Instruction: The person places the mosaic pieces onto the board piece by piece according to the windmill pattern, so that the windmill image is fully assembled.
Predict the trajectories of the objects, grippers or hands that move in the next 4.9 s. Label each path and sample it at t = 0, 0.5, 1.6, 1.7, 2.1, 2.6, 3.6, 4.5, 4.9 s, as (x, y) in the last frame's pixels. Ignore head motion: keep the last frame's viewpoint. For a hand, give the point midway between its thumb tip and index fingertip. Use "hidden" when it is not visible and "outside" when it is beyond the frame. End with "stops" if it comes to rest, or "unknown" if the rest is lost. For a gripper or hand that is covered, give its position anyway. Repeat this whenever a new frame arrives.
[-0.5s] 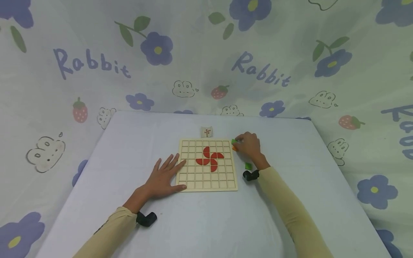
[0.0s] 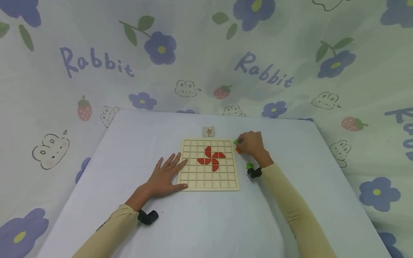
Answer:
green square tile: (236, 142) (223, 151) (207, 170) stops
right hand: (235, 144) (219, 154) (204, 174) (204, 174) (203, 172) (204, 171) (206, 168) (234, 153) (235, 157)

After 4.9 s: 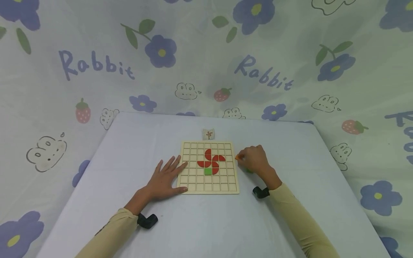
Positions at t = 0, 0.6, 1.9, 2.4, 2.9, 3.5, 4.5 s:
orange square tile: (237, 158) (222, 164) (208, 179) stops
right hand: (235, 159) (218, 169) (205, 184) (206, 184) (230, 176) (246, 175) unknown

